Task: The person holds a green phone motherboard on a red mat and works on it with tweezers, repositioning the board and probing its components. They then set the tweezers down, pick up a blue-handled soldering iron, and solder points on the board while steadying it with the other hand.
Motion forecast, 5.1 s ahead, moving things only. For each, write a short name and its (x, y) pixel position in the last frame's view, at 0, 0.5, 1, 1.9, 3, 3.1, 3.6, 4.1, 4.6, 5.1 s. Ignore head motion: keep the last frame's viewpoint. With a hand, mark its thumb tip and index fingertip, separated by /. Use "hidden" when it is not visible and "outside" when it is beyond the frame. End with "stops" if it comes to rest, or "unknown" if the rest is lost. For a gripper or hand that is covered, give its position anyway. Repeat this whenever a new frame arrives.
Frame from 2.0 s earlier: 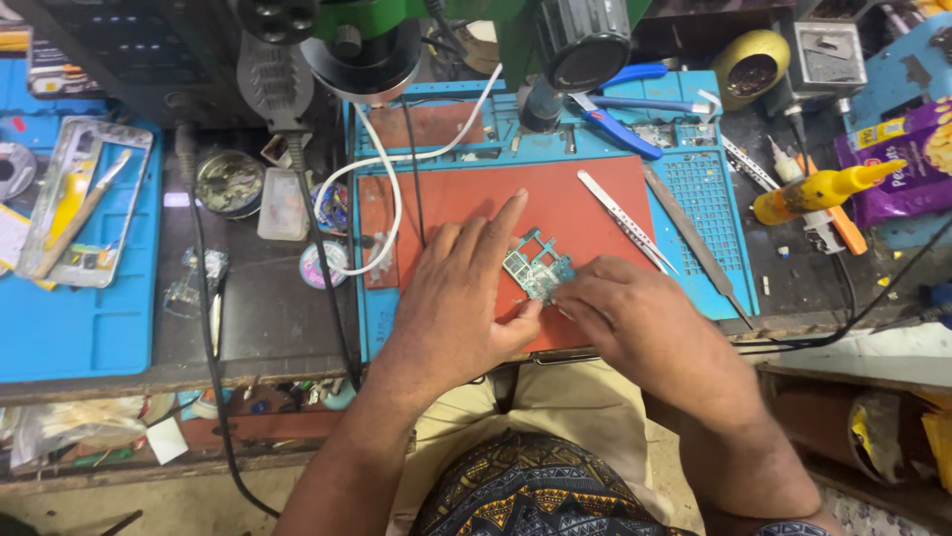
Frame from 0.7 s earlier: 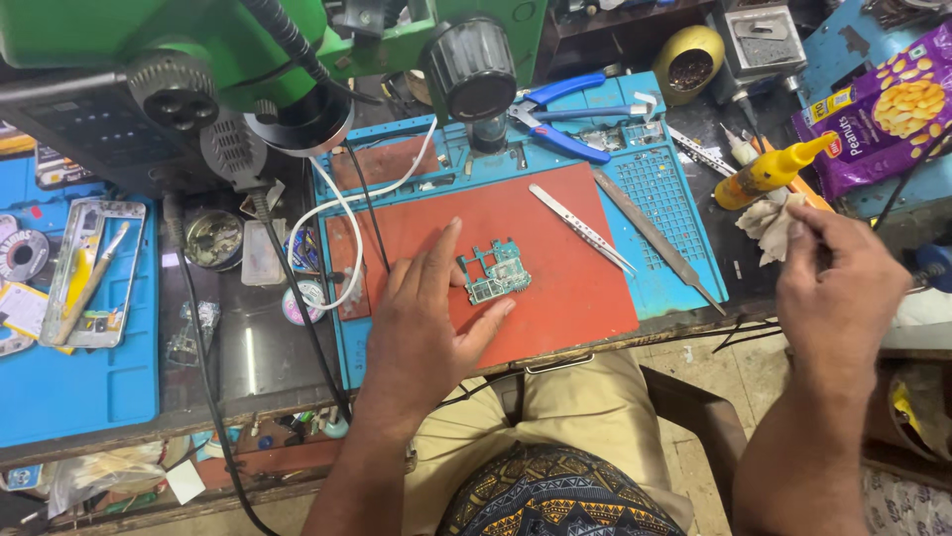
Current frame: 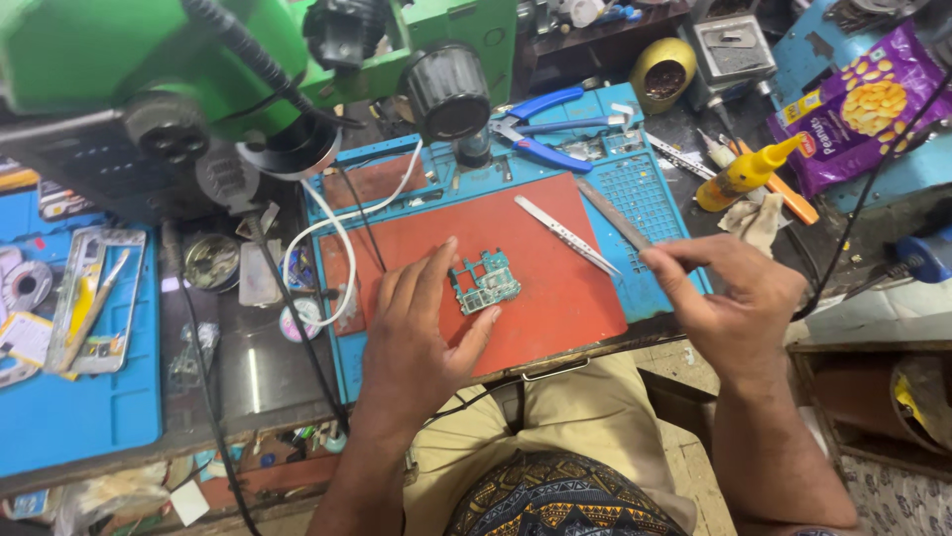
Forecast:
thin blue-handled tool: hidden hidden hidden (609, 329) (571, 332) (570, 327) (572, 327) (572, 325) (569, 325) (566, 331)
left hand: (490, 316)/(449, 240) (449, 317)/(437, 274) (465, 362)/(458, 330) (482, 325)/(447, 237) stops
right hand: (651, 249)/(665, 244) (650, 52)/(673, 27) outside (551, 295)/(551, 280) (507, 302)/(508, 291) (507, 304)/(508, 293) (513, 298)/(512, 286) (511, 301)/(510, 288) (510, 297)/(509, 285) (503, 303)/(504, 292)

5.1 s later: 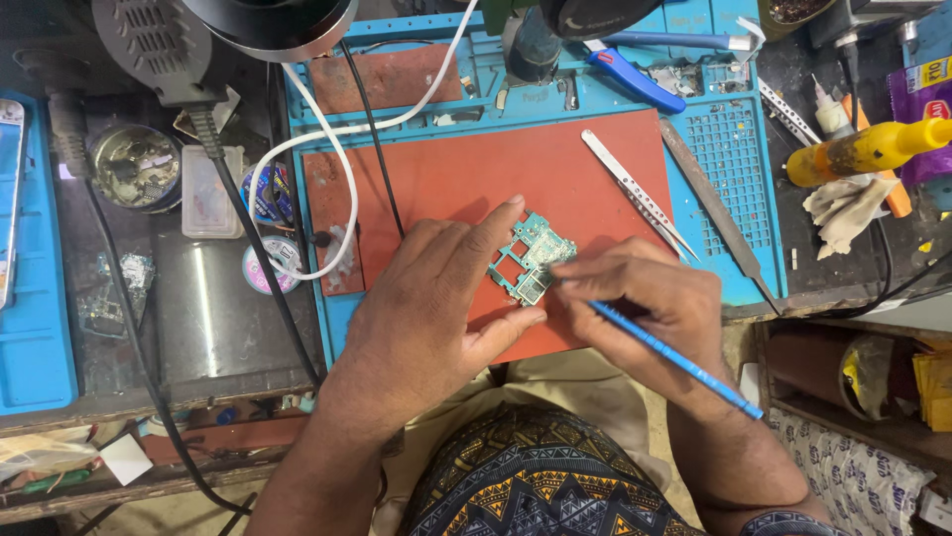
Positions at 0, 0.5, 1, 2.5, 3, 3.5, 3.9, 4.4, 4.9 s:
thin blue-handled tool: (662, 351) (666, 335) (662, 337) (662, 341) (653, 340) (640, 352) stops
right hand: (572, 294)/(576, 280) (574, 288)/(578, 276) (576, 283)/(580, 269) (569, 292)/(574, 278) (559, 294)/(565, 284) (546, 301)/(549, 286) stops

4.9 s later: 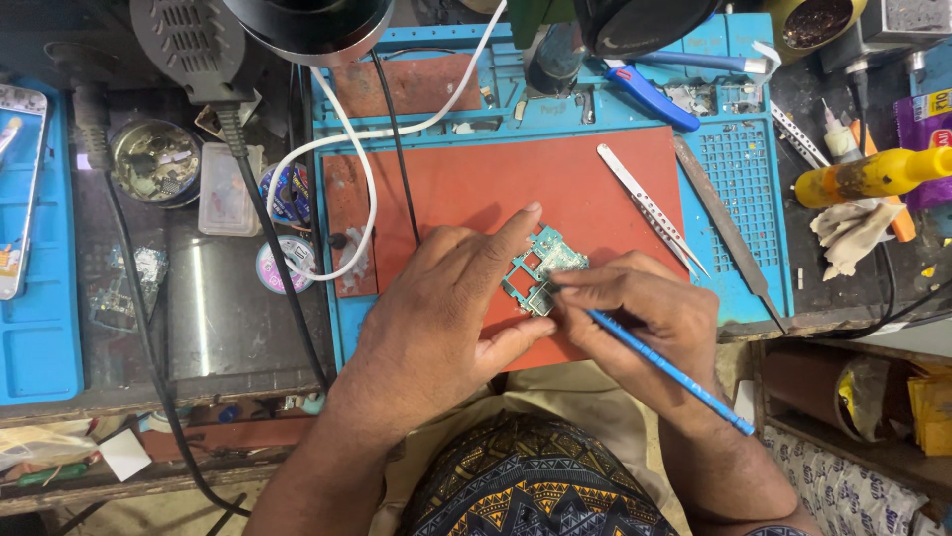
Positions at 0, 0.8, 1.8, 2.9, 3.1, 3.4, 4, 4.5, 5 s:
thin blue-handled tool: (657, 362) (661, 363) (658, 363) (654, 365) (657, 363) (651, 366) (655, 364) (662, 360) (691, 345)
left hand: (549, 340)/(531, 203) (547, 339)/(532, 207) (548, 340)/(530, 206) (550, 339)/(534, 205) (550, 340)/(533, 206) (548, 340)/(535, 206) (549, 339)/(534, 205) (548, 342)/(533, 206) (548, 339)/(544, 265)
right hand: (559, 306)/(566, 295) (560, 308)/(567, 297) (561, 312)/(568, 297) (559, 310)/(562, 295) (558, 307)/(563, 294) (560, 304)/(566, 293) (564, 307)/(569, 294) (562, 312)/(568, 297) (593, 302)/(603, 293)

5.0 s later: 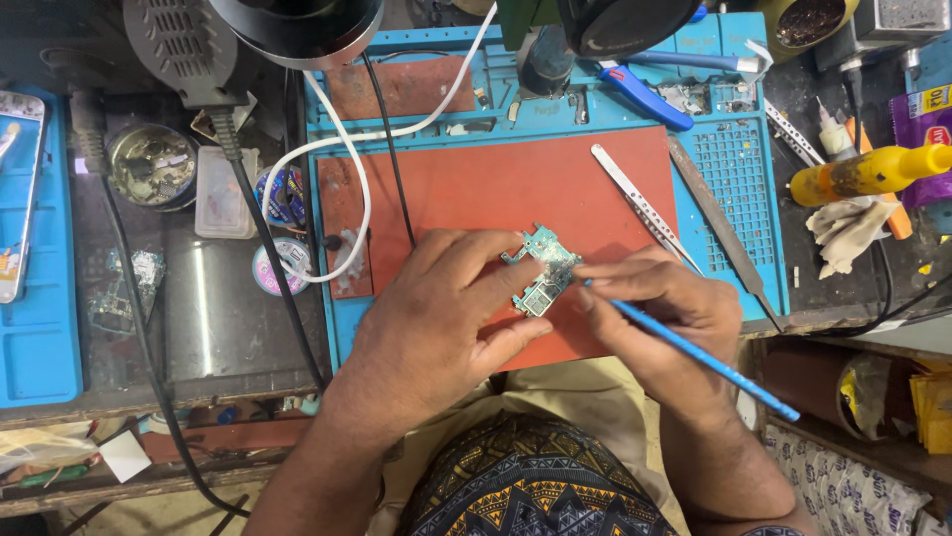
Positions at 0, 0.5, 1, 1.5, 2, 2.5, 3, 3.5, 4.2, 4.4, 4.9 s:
thin blue-handled tool: (683, 344) (699, 343) (708, 365) (762, 375) (667, 379) (667, 369) (667, 369) (663, 369) (655, 374) (655, 373) (661, 366)
left hand: (541, 339)/(535, 265) (545, 341)/(522, 275) (547, 341)/(523, 230) (551, 339)/(528, 229) (543, 343)/(531, 228) (542, 337)/(526, 225) stops
right hand: (585, 302)/(596, 292) (602, 301)/(617, 290) (626, 295)/(636, 285) (657, 315)/(676, 309) (576, 324)/(584, 306) (583, 314)/(589, 299) (585, 311)/(592, 298) (575, 314)/(586, 307) (575, 316)/(585, 307) (573, 319)/(583, 306) (580, 314)/(589, 300)

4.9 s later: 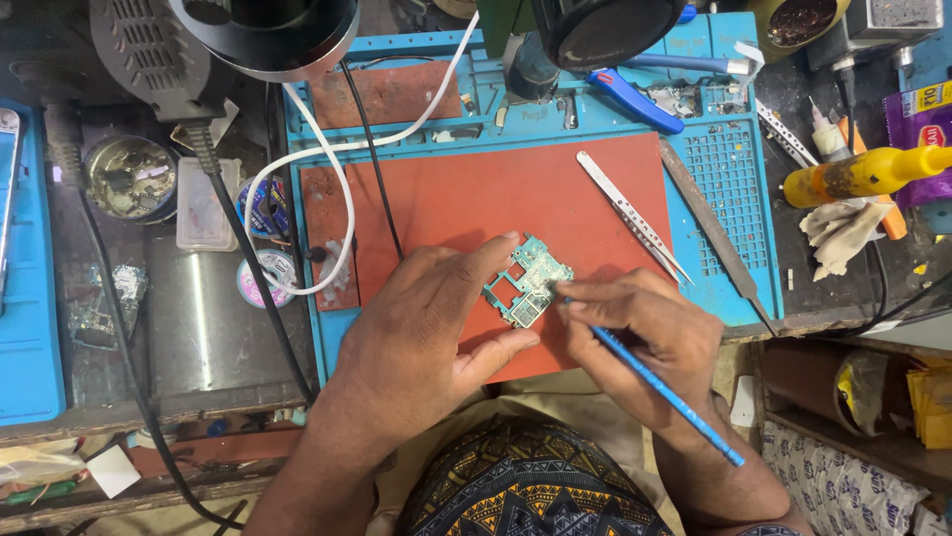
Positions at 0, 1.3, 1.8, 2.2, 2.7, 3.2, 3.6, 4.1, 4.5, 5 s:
thin blue-handled tool: (652, 380) (648, 382) (648, 379) (649, 373) (643, 383) (647, 369) (645, 368) (634, 382) (633, 385) (643, 374)

